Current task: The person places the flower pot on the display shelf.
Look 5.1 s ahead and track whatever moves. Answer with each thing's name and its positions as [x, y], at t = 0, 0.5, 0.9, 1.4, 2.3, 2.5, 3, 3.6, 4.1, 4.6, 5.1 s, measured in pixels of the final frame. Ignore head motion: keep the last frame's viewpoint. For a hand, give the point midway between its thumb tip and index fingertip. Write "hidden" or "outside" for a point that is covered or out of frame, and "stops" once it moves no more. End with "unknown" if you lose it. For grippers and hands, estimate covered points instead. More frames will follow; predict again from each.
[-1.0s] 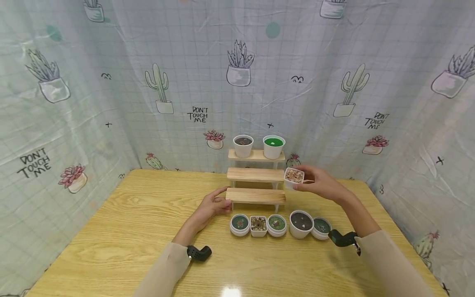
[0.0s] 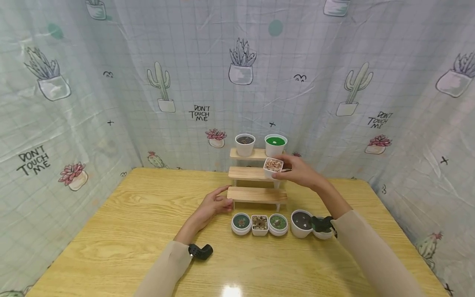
square white pot with light pebbles: [273, 167] [260, 166] [252, 164] [242, 165] stops
right hand: [270, 169] [257, 167] [250, 164] [241, 165] stops

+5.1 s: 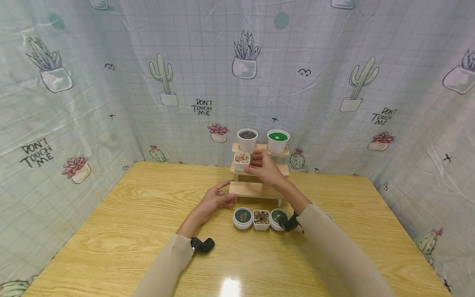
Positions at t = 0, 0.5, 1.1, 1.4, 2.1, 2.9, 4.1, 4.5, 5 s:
right hand: [247, 160] [264, 161] [290, 175] [302, 189] [323, 204] [322, 218] stops

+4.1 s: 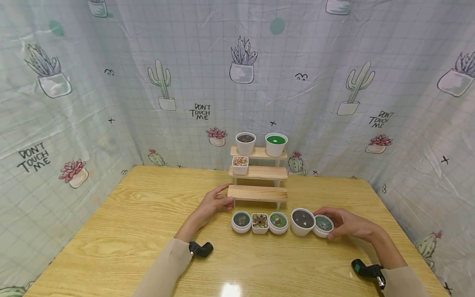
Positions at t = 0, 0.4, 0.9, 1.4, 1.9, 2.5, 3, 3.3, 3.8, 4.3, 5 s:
small round white pot with teal filling: [323, 225] [324, 225] [324, 223] [326, 222] [329, 218] [330, 214] [329, 209] [327, 206] [325, 202] [323, 199] [320, 197]
right hand: [319, 227] [319, 226] [320, 224] [322, 222] [325, 219] [326, 213] [326, 208] [324, 205] [321, 201] [319, 198] [315, 197]

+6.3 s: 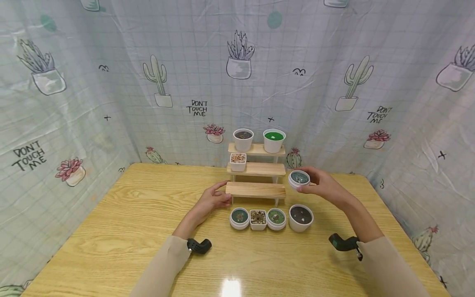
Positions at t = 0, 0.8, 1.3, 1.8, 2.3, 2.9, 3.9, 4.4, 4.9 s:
small round white pot with teal filling: [299, 179] [287, 171] [277, 165] [268, 163] [262, 163] [257, 164] stops
right hand: [294, 179] [282, 171] [272, 166] [264, 164] [258, 163] [253, 164] [259, 162] [275, 172] [293, 196]

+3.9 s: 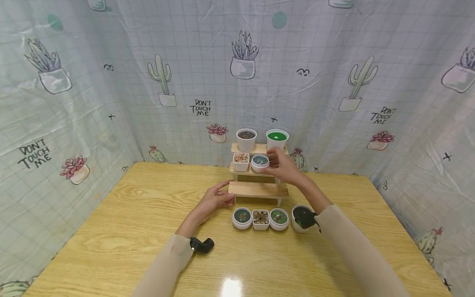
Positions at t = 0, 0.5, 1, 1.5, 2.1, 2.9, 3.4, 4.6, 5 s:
large round white pot with black soil: [303, 218] [303, 218] [303, 218] [303, 218] [304, 218] [304, 217] [304, 213] [303, 207] [299, 203]
right hand: [262, 162] [278, 172] [295, 195] [299, 212] [301, 217] [301, 217] [300, 213] [299, 206] [295, 202]

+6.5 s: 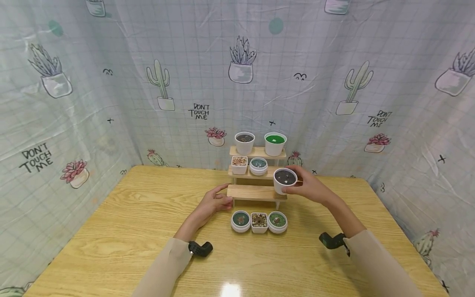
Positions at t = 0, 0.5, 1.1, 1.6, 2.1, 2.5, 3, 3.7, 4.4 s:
large round white pot with black soil: [285, 181] [282, 168] [280, 164] stops
right hand: [282, 179] [280, 167] [280, 162] [279, 162] [287, 169] [290, 183] [289, 195] [280, 211] [277, 219]

